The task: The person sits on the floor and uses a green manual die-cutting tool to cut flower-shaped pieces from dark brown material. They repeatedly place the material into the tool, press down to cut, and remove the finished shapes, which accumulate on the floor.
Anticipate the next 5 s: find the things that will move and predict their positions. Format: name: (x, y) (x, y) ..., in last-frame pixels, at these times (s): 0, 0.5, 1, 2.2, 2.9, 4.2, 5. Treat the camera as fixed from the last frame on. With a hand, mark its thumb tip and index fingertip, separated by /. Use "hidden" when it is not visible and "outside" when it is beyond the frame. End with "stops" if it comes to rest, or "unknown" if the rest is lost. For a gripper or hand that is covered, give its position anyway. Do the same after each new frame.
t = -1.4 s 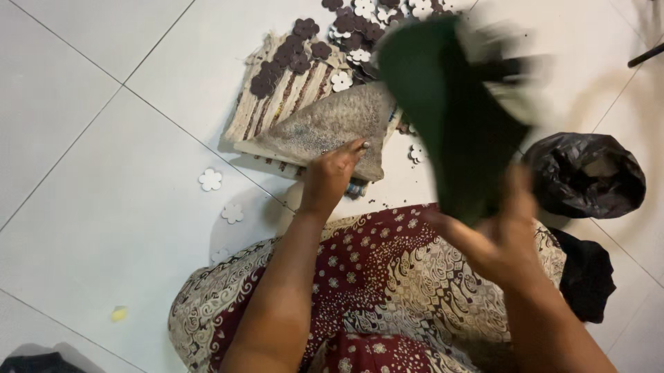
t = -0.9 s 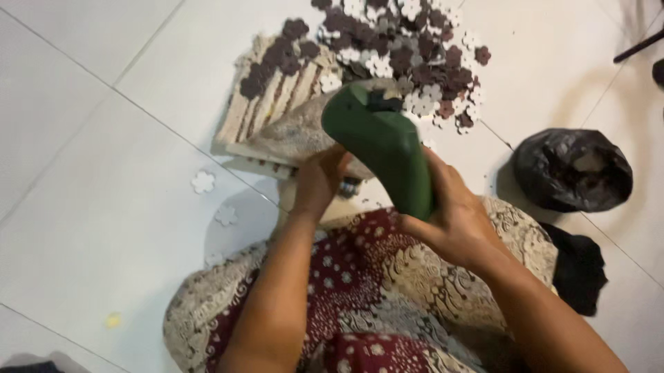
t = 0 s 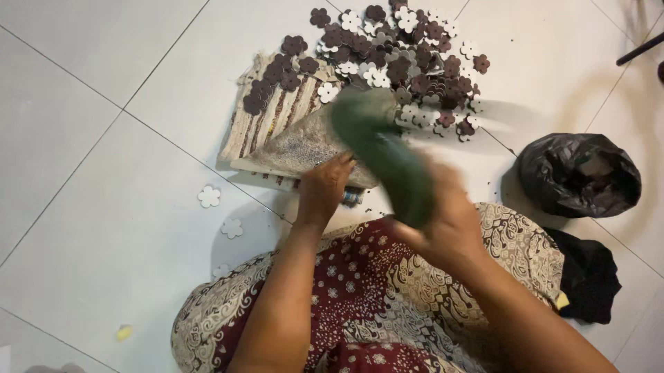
green plastic shoe last: (386, 155) (362, 104) (372, 112) (372, 112) (372, 112) (366, 111) (387, 107)
metal hole punch rod: hidden (336, 149) (333, 150) (95, 179) (274, 136) (337, 149) hidden
left hand: (349, 164)/(353, 156) (342, 154)/(343, 144) (343, 156)/(340, 147) (103, 171)/(82, 160) (282, 137)/(281, 124) (344, 154)/(345, 141) (356, 158)/(359, 147)
right hand: (399, 229)/(417, 174) (371, 149)/(397, 95) (356, 162)/(364, 143) (265, 200)/(262, 186) (303, 217)/(301, 200) (390, 145)/(409, 119) (395, 176)/(423, 114)

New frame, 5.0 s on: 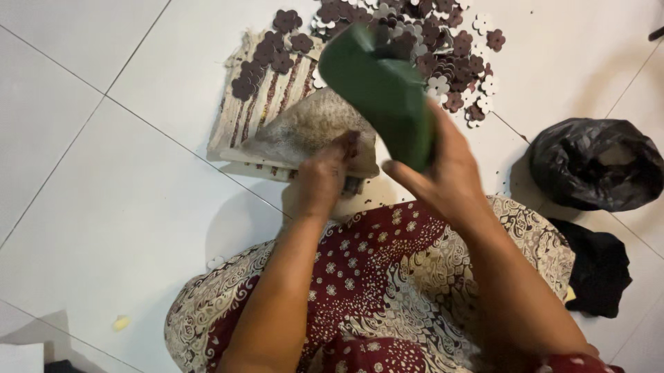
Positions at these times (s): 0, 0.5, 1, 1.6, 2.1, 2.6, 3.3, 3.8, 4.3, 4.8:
green plastic shoe last: (382, 93) (372, 136) (399, 139) (399, 139) (576, 142) (376, 75) (377, 96) (368, 92) (376, 95) (367, 91)
metal hole punch rod: hidden hidden (353, 146) (353, 144) (359, 140) (335, 130) (334, 138) (220, 115) (264, 119) (331, 133)
left hand: (351, 147)/(354, 136) (349, 149)/(352, 136) (352, 150)/(357, 137) (352, 148)/(359, 137) (355, 149)/(359, 135) (342, 136)/(342, 125) (341, 139)/(337, 135) (230, 112)/(229, 99) (263, 115)/(270, 104) (342, 137)/(343, 125)
right hand: (390, 171)/(423, 100) (389, 201)/(421, 130) (410, 211)/(418, 168) (402, 210)/(415, 175) (425, 216)/(476, 148) (372, 135)/(408, 79) (362, 150)/(367, 134) (379, 150)/(396, 129) (313, 222)/(305, 210) (389, 135)/(398, 102)

